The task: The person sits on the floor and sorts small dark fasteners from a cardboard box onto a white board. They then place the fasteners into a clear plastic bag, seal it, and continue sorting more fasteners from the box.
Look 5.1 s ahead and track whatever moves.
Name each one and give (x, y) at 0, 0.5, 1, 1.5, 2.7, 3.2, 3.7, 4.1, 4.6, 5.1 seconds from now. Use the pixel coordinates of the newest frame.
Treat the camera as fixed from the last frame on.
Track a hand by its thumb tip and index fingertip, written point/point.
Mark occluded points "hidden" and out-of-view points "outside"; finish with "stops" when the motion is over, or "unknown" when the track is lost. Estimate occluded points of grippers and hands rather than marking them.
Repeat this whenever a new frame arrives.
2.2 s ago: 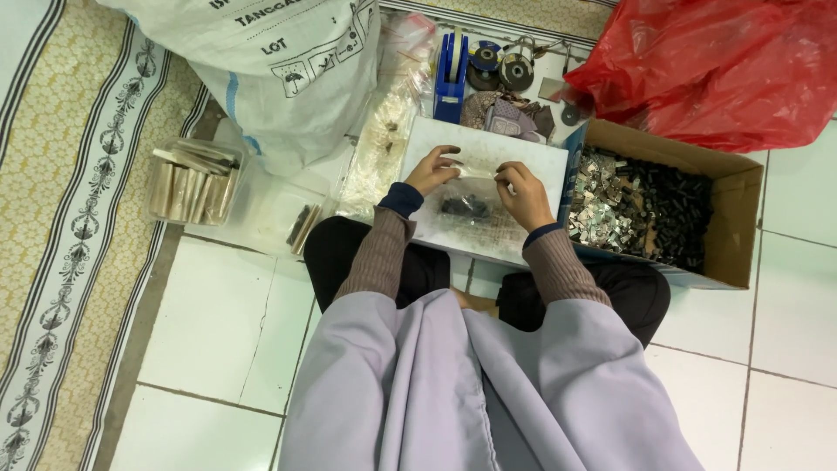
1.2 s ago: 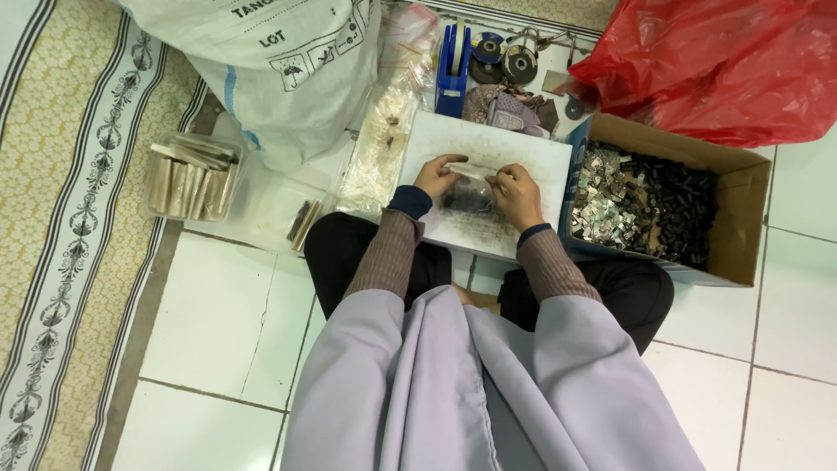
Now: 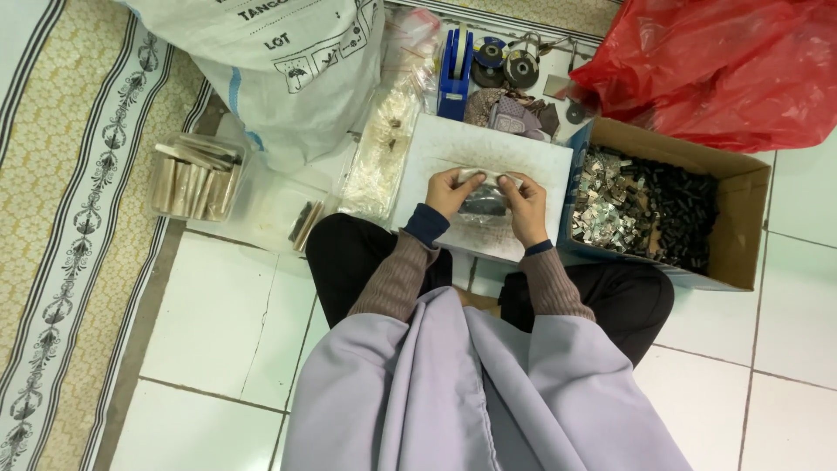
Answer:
clear plastic bag of dark fasteners: (484, 196) (484, 196) (473, 197) (453, 193) (427, 191) (394, 172) (389, 161) (406, 148) (426, 190) (402, 177)
piece of clear tape: hidden hidden hidden hidden hidden (471, 100) (467, 113) (463, 130) (469, 131) (490, 120)
left hand: (481, 180)/(478, 179) (484, 173)/(482, 167) (458, 178)/(459, 189) (449, 174)/(443, 196) (423, 169)/(424, 177) (371, 159)/(376, 162) (364, 149)/(366, 146) (381, 129)/(383, 125) (401, 169)/(409, 174) (392, 174)/(397, 180)
right hand: (501, 176)/(498, 173) (500, 174)/(500, 171) (498, 172)/(497, 169) (464, 183)/(464, 163) (460, 91)/(466, 96) (471, 96)/(476, 102) (467, 113)/(476, 116) (457, 128)/(466, 131) (468, 128)/(478, 132) (485, 122)/(489, 121)

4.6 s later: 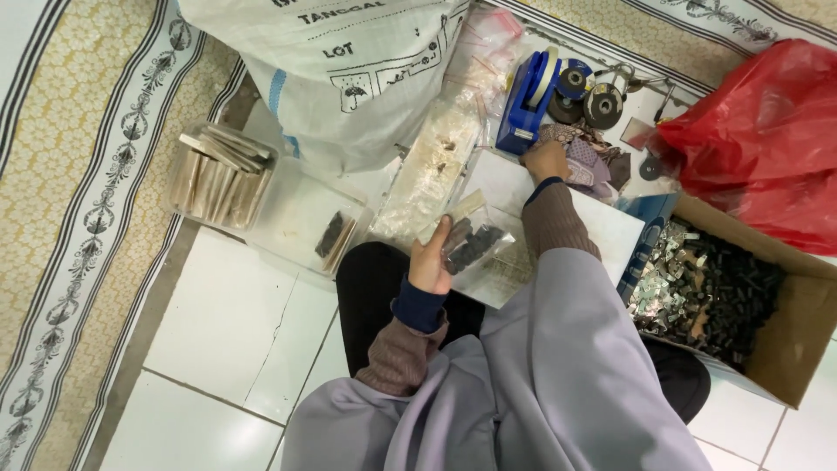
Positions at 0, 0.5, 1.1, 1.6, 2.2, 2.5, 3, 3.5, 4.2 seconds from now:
clear plastic bag of dark fasteners: (472, 241) (453, 233) (489, 262) (494, 277) (496, 270) (499, 281) (513, 300) (520, 308) (538, 299)
piece of clear tape: (523, 158) (559, 170) (495, 273) (500, 279) (493, 282) hidden hidden hidden hidden
left hand: (450, 216)/(455, 215) (442, 229)/(445, 233) (482, 249)/(487, 248) (490, 269)/(496, 268) (483, 258)/(490, 275) (482, 263)/(473, 302) (539, 330)/(527, 281) (531, 312)/(526, 291) (547, 313)/(539, 291)
right hand: (524, 156)/(533, 160) (552, 171)/(557, 169) (490, 273)/(484, 271) (499, 279)/(493, 281) (494, 276)/(500, 296) (507, 300)/(537, 302) (530, 299)/(539, 276) (541, 313)/(541, 310) (557, 289)/(553, 293)

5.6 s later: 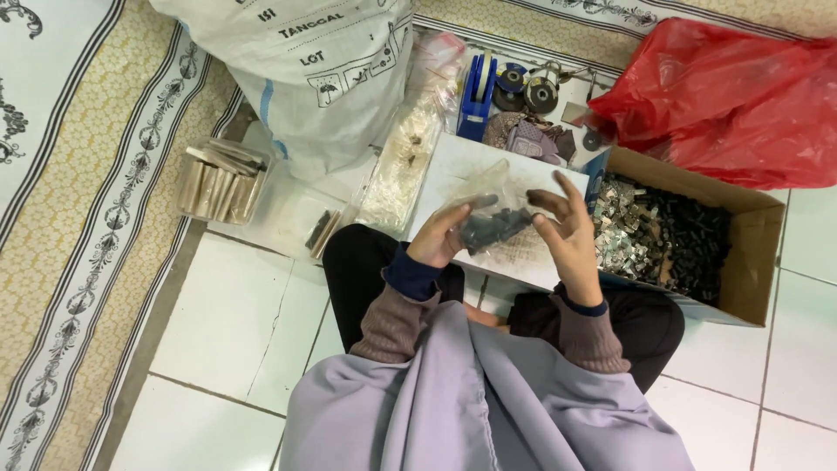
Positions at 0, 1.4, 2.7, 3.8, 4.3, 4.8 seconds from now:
clear plastic bag of dark fasteners: (492, 217) (463, 217) (317, 221) (318, 224) (331, 225) (332, 225)
left hand: (476, 196)/(487, 196) (460, 228)/(453, 215) (327, 236)/(323, 235) (318, 230)/(312, 226) (327, 235)/(329, 232) (327, 226)/(323, 214)
right hand: (533, 217)/(556, 173) (474, 225)/(476, 193) (335, 207)/(327, 206) (327, 213)/(330, 213) (338, 215)/(338, 213) (332, 199)/(327, 193)

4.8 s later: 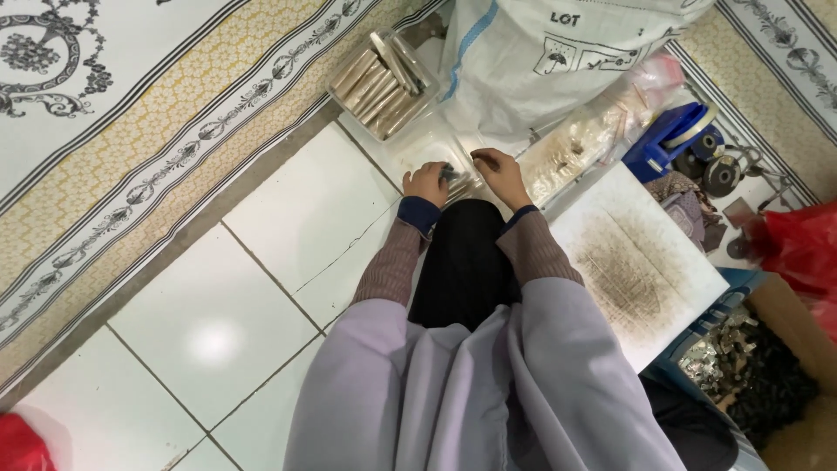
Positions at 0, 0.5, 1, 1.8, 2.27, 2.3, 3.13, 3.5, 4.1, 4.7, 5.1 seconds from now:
clear plastic bag of dark fasteners: (452, 181) (436, 171) stops
small dark fastener: hidden hidden hidden hidden hidden hidden (734, 337) (662, 292) (598, 252) (609, 255) (609, 255)
small dark fastener: hidden hidden hidden hidden hidden hidden (779, 407) (729, 342) (622, 268) (629, 266) (629, 266)
left hand: (444, 178)/(445, 164) (532, 213)/(535, 198) (681, 320)/(694, 310) (719, 370)/(730, 362) (703, 353)/(716, 355) (701, 352)/(713, 355) (740, 347)/(737, 333) (667, 299)/(662, 286) (601, 260)/(600, 245) (718, 322)/(737, 315) (733, 347)/(741, 345)
right hand: (474, 159)/(471, 150) (559, 216)/(555, 204) (730, 349)/(728, 338) (736, 394)/(742, 388) (726, 380)/(737, 375) (723, 378)/(737, 374) (781, 398)/(778, 396) (728, 335)/(734, 331) (618, 273)/(628, 267) (751, 340)/(760, 336) (753, 376)/(756, 371)

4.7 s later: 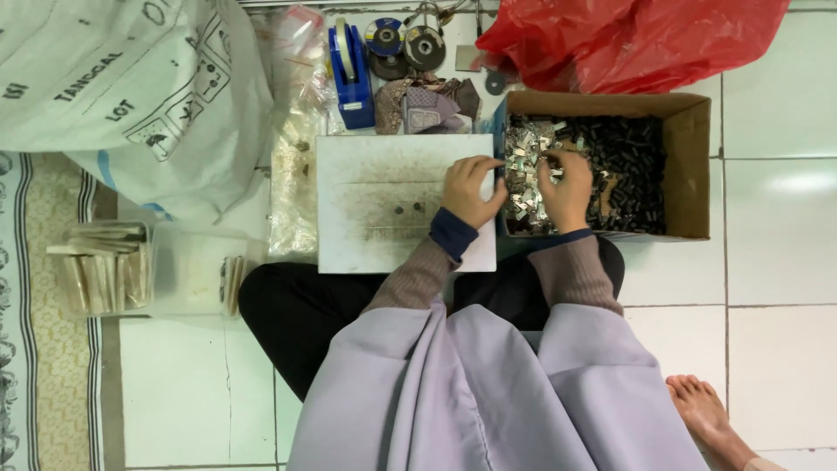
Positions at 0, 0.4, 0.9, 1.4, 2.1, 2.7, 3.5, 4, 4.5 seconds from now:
small dark fastener: hidden hidden hidden hidden (567, 157) (397, 218) stops
small dark fastener: hidden hidden hidden hidden (610, 154) (423, 214) (415, 209) stops
left hand: (501, 179)/(503, 163) (569, 158)/(575, 149) (560, 152)/(565, 145) (571, 149)/(574, 137) (579, 160)/(574, 150) (404, 215)/(398, 209) (552, 172)/(550, 158) (561, 158)/(564, 147) (563, 163)/(566, 157)
right hand: (543, 162)/(545, 152) (610, 159)/(610, 152) (591, 155)/(595, 150) (594, 149)/(600, 148) (601, 148)/(605, 141) (421, 216)/(421, 208) (601, 158)/(607, 155) stops

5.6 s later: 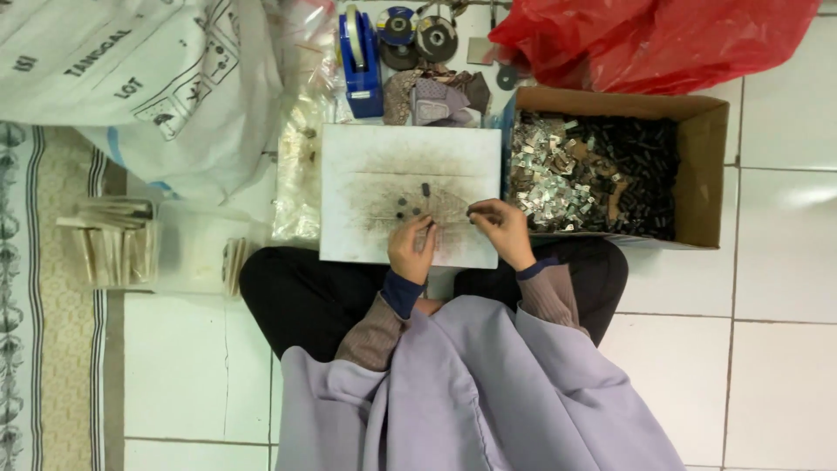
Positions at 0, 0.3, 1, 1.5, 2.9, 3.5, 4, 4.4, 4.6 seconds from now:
small dark fastener: (430, 220) (380, 201) stops
small dark fastener: (472, 215) (428, 203) stops
left hand: (434, 224)/(430, 217) (387, 204)/(376, 189) (446, 201)/(442, 182) (584, 169)/(591, 159) (563, 178)/(562, 170) (474, 221)/(474, 212) (596, 180)/(597, 173) (583, 180)/(580, 171) (584, 182)/(581, 170)
right hand: (471, 215)/(470, 205) (432, 205)/(430, 198) (547, 169)/(550, 163) (620, 177)/(623, 167) (596, 164)/(604, 155) (544, 204)/(536, 191) (625, 183)/(637, 168) (626, 173)/(641, 166) (629, 169)/(644, 168)

